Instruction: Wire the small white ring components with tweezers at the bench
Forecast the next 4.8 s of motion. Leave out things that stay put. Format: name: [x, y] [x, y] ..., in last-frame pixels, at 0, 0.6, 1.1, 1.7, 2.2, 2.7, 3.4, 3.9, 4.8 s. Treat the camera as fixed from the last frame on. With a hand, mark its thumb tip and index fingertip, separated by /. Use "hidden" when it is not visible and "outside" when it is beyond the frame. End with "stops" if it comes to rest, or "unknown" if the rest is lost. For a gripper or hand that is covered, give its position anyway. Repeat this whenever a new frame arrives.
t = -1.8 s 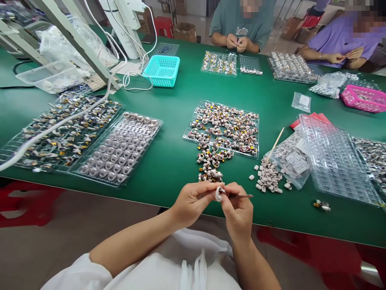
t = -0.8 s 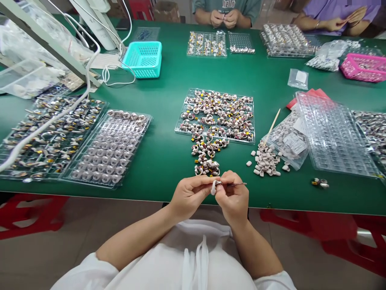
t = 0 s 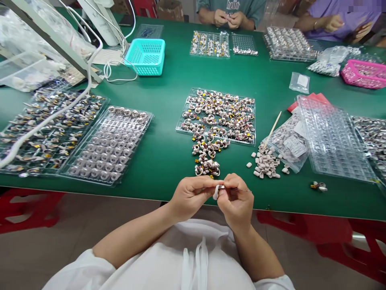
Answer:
metal tweezers: [232, 188] [234, 178] [235, 181] [236, 184] [237, 183] [236, 177] [235, 181] [246, 188] [244, 189]
small white ring component: [217, 192] [216, 184] [213, 181] [215, 183] [216, 185] [217, 186] [218, 188] [210, 183] [209, 184]
left hand: [220, 190]/[227, 188] [219, 181]/[223, 177] [217, 178]/[218, 176] [217, 181]/[219, 176] [218, 184]/[219, 178] [217, 186]/[219, 181] [216, 190]/[223, 183] [214, 184]/[215, 182] [213, 183]/[215, 179]
right hand: [221, 190]/[224, 192] [220, 183]/[220, 184] [218, 185]/[216, 185] [221, 184]/[218, 187] [221, 184]/[219, 186] [219, 185]/[222, 184] [221, 186]/[221, 183] [238, 186]/[226, 183] [240, 189]/[233, 186]

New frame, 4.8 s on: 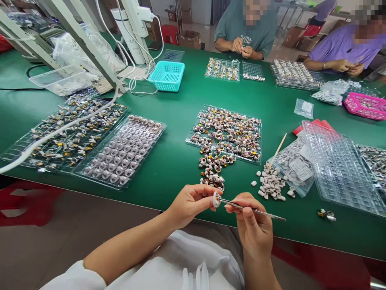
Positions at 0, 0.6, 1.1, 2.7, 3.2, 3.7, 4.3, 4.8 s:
metal tweezers: [250, 209] [252, 206] [244, 247] [226, 197] hidden hidden [223, 213] [229, 219]
small white ring component: [216, 200] [216, 207] [223, 199] hidden hidden [215, 190] [219, 188] [219, 187]
left hand: [221, 200]/[222, 196] [222, 206]/[223, 204] [228, 201]/[227, 203] unknown
right hand: [247, 209]/[239, 204] [243, 208]/[234, 208] [231, 227]/[220, 223] [232, 192]/[228, 188] unknown

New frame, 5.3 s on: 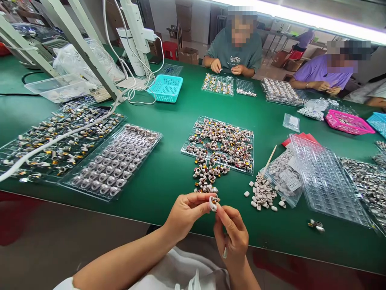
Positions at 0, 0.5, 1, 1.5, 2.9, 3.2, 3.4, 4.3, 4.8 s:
metal tweezers: [224, 238] [219, 239] [237, 226] [217, 245] [230, 235] [225, 227] [225, 227] [226, 227] [236, 225]

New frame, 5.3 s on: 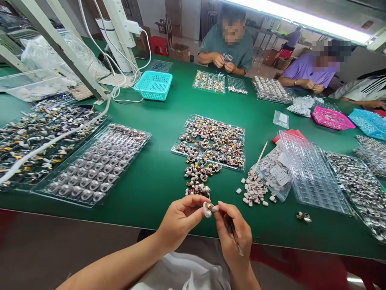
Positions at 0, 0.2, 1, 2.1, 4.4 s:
metal tweezers: [233, 233] [232, 233] [231, 224] [228, 217] [236, 248]
small white ring component: [207, 209] [207, 212] [203, 213] [205, 213] [214, 232]
left hand: [210, 209]/[210, 204] [207, 211]/[209, 206] [203, 211]/[208, 206] [204, 210]/[212, 204] [212, 243]/[221, 214]
right hand: [219, 216]/[219, 208] [217, 218]/[216, 212] [211, 215]/[208, 210] [210, 213]/[207, 208] [211, 237]/[203, 232]

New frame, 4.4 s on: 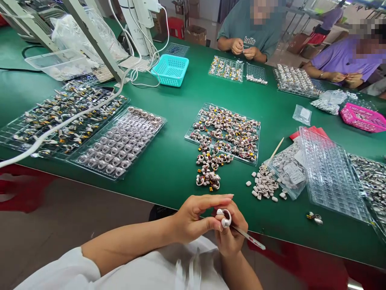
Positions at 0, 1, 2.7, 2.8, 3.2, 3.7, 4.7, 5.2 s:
metal tweezers: [244, 234] [227, 224] hidden hidden [249, 200] [223, 189] [231, 185] [231, 188]
small white ring component: [224, 217] [219, 197] hidden hidden hidden hidden hidden hidden
left hand: [223, 226]/[233, 201] [218, 196]/[214, 201] [142, 122]/[147, 122] [142, 123]/[148, 124] [158, 142]/[164, 137] [212, 184]/[218, 179] [211, 182]/[219, 173] [213, 181]/[215, 182]
right hand: [221, 222]/[212, 216] [219, 203]/[220, 191] unknown

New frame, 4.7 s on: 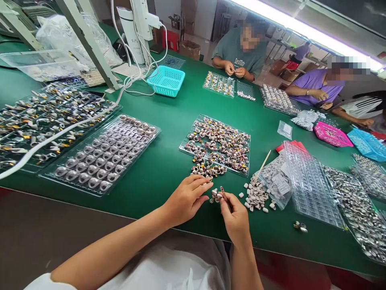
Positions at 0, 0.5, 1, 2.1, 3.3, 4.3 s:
metal tweezers: [226, 198] [226, 201] [234, 214] [223, 211] [222, 224] [226, 223]
small white ring component: [217, 196] [216, 198] [221, 208] [212, 215] [210, 207] [213, 211]
left hand: [206, 196]/[215, 186] [208, 195]/[211, 195] [216, 216]/[218, 203] [210, 212]/[211, 207] [209, 206]/[213, 201] [216, 214]/[215, 208]
right hand: [223, 200]/[218, 196] [221, 200]/[217, 198] [226, 212]/[225, 204] [216, 212]/[213, 211] [214, 214]/[212, 208] [216, 216]/[213, 213]

